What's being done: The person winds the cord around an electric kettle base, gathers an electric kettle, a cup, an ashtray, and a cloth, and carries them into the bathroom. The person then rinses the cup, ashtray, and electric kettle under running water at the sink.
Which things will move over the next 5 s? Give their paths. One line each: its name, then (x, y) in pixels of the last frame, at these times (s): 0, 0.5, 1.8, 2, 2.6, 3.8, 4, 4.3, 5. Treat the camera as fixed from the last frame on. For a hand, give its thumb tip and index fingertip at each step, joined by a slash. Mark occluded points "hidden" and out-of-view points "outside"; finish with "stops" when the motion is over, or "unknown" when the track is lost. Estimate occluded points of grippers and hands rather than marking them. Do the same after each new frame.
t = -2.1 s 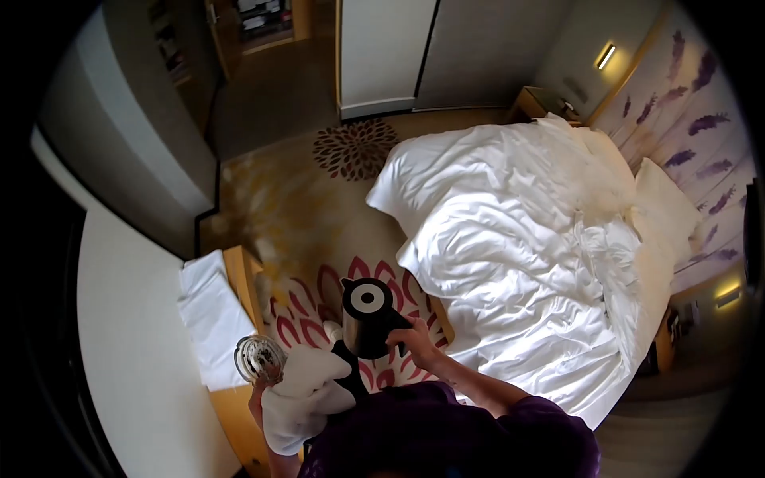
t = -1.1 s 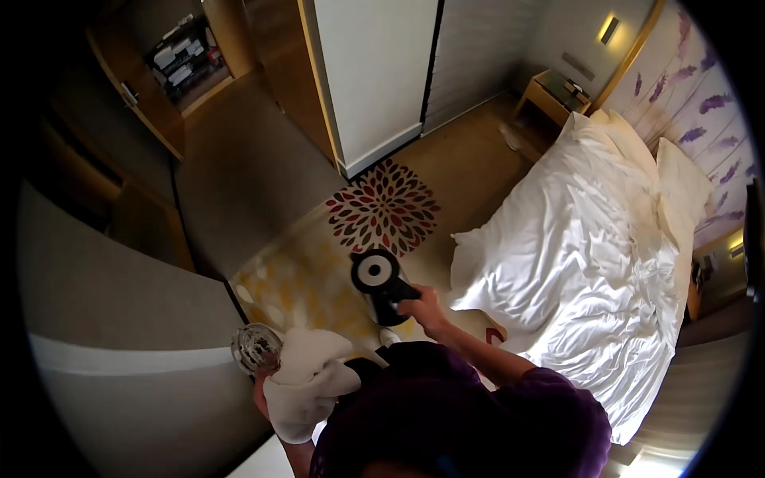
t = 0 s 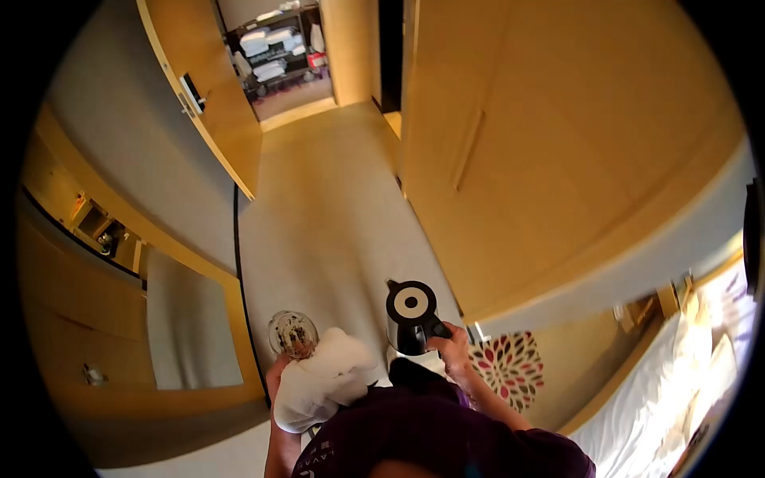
steel electric kettle with black lid: (411, 318) (366, 180) (399, 68) (412, 61) (452, 60) (428, 25) (411, 27) (402, 25) (402, 25)
round glass ashtray: (293, 335) (268, 156) (368, 34) (389, 30) (436, 29) (423, 18) (422, 21) (425, 22) (433, 22)
white cloth: (323, 378) (283, 179) (362, 38) (379, 32) (428, 29) (429, 19) (431, 22) (434, 23) (440, 22)
left hand: (284, 353)/(316, 347) (259, 161)/(279, 162) (361, 35)/(367, 36) (383, 30)/(388, 32) (431, 28)/(435, 30) (423, 17)/(423, 20) (424, 19)/(419, 22) (426, 20)/(421, 23) (434, 20)/(432, 23)
right hand: (429, 342)/(429, 337) (374, 183)/(375, 182) (397, 64)/(398, 64) (407, 57)/(409, 57) (449, 56)/(452, 57) (437, 21)/(435, 21) (421, 22)/(420, 23) (411, 20)/(409, 22) (423, 23)/(424, 25)

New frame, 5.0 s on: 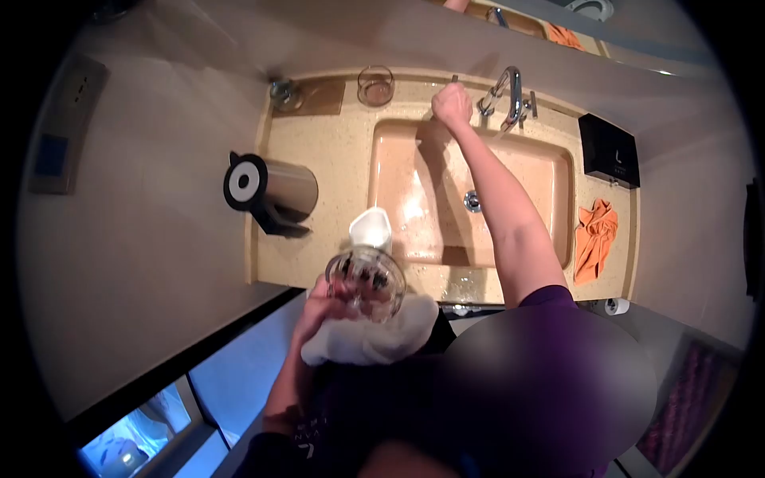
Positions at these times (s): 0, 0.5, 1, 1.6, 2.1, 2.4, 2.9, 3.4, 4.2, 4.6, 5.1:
round glass ashtray: (365, 284) (420, 265) (439, 226) (415, 246) (423, 248) (421, 251) (414, 254) (406, 241) (401, 259) (402, 257) (402, 247)
white cloth: (373, 336) (401, 309) (430, 279) (415, 296) (420, 299) (418, 300) (416, 303) (421, 282) (422, 291) (427, 290) (431, 281)
small white cup: (371, 229) (424, 214) (457, 184) (471, 161) (487, 159) (482, 161) (411, 185) (416, 191) stops
left hand: (343, 315)/(352, 287) (401, 287)/(421, 248) (427, 248)/(427, 201) (406, 273)/(410, 230) (412, 274)/(418, 231) (408, 275)/(417, 236) (402, 278)/(412, 241) (394, 264)/(409, 231) (382, 282)/(383, 254) (384, 268)/(390, 248) (387, 265)/(401, 238)
right hand: (441, 95)/(451, 95) (432, 250)/(425, 197) (454, 204)/(463, 169) (465, 166)/(483, 153) (478, 165)/(499, 155) (476, 163)/(491, 161) (406, 193)/(423, 174) (463, 172)/(464, 160) (547, 148)/(504, 137) (549, 149)/(507, 143) (505, 149)/(490, 142)

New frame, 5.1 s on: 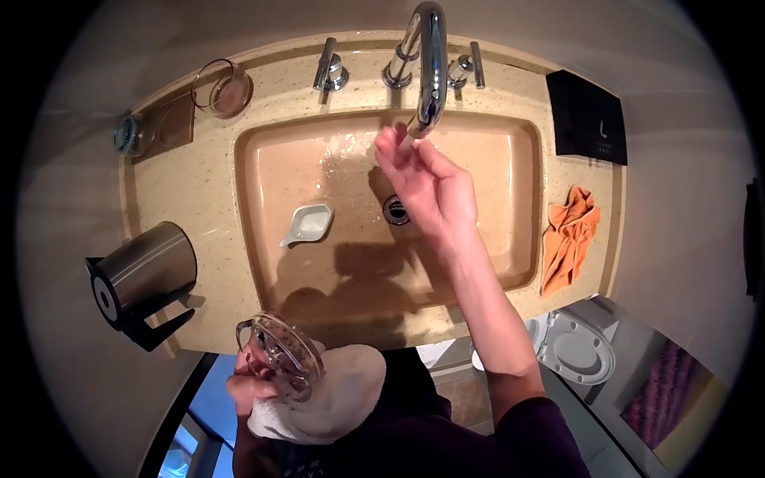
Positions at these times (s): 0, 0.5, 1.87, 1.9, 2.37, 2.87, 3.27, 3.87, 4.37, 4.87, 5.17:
round glass ashtray: (280, 357) (277, 351) (274, 351) (277, 350) (278, 350) (277, 348) (316, 283) (314, 344) (371, 283) (384, 259) (388, 203)
white cloth: (325, 398) (320, 397) (320, 396) (322, 394) (321, 393) (322, 403) (336, 349) (323, 394) (209, 404) (182, 330) (184, 334)
left hand: (265, 393)/(277, 340) (263, 377)/(271, 342) (267, 379)/(286, 332) (267, 377)/(287, 329) (261, 383)/(280, 325) (264, 388)/(278, 342) (304, 327)/(313, 293) (303, 388)/(319, 363) (170, 401)/(169, 387) (171, 329)/(162, 321) (184, 349)/(162, 336)
right hand: (430, 149)/(402, 138) (519, 271)/(368, 275) (501, 198)/(366, 202) (507, 204)/(365, 207) (523, 303)/(382, 268) (525, 359)/(524, 288) (366, 285)/(354, 263) (342, 340)/(333, 343) (387, 300)/(371, 296) (392, 280)/(384, 268) (392, 226)/(400, 204)

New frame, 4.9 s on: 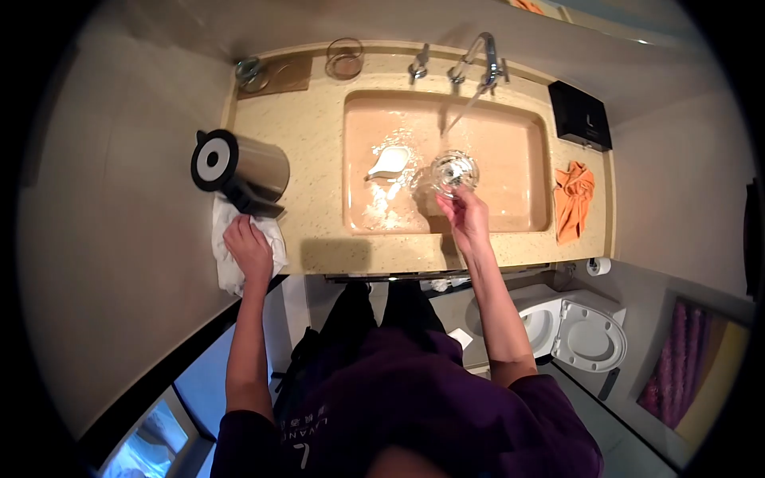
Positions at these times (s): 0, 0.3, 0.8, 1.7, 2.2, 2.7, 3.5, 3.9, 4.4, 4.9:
round glass ashtray: (454, 173) (456, 143) (463, 128) (494, 165) (536, 316) (550, 354) (551, 363) (552, 357) (584, 268) (590, 241)
left hand: (248, 228)/(241, 218) (259, 244)/(243, 223) (305, 256)/(294, 232) (356, 255)/(359, 244) (407, 286)/(415, 281) (475, 336)/(482, 330) (464, 334)/(466, 328) (463, 339)/(464, 332) (408, 309)/(409, 298) (265, 205)/(250, 201)
right hand: (460, 186)/(452, 183) (458, 156)/(461, 148) (467, 141)/(463, 137) (496, 181)/(490, 171) (524, 323)/(528, 307) (538, 360)/(539, 348) (540, 366)/(541, 361) (541, 363)/(544, 356) (579, 278)/(584, 272) (591, 249)/(581, 244)

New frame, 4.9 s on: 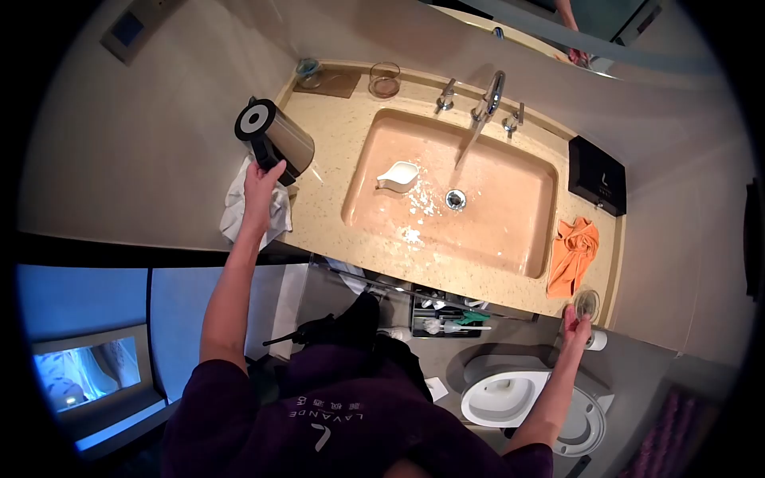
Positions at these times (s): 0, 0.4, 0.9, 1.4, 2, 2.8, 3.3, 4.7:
steel electric kettle with black lid: (275, 139) (282, 137) (342, 167) (386, 198) (387, 203) (368, 183) (434, 276) (333, 175)
left hand: (279, 164)/(269, 161) (270, 140)/(274, 146) (339, 183)/(323, 176) (402, 219)/(388, 203) (435, 216)/(430, 207) (341, 185)/(339, 165) (356, 235)/(364, 227) (286, 191)/(285, 174)
right hand: (586, 314)/(577, 308) (583, 312)/(576, 308) (471, 253)/(482, 230) (419, 240)/(442, 210) (489, 344)/(505, 339) (483, 325)/(495, 317) (471, 310)/(479, 302) (471, 317)/(476, 310)

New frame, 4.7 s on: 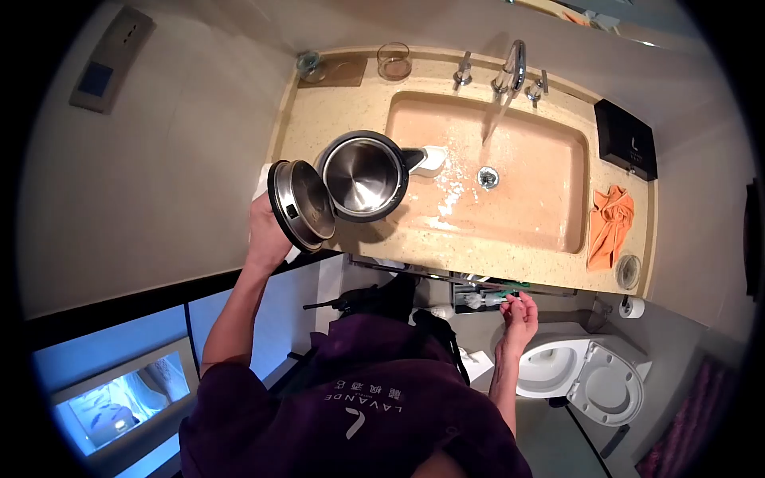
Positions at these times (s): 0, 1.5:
steel electric kettle with black lid: (360, 177) (299, 119)
left hand: (314, 210)/(310, 191) (277, 133)/(270, 127)
right hand: (516, 302)/(521, 294) (521, 317)/(526, 310)

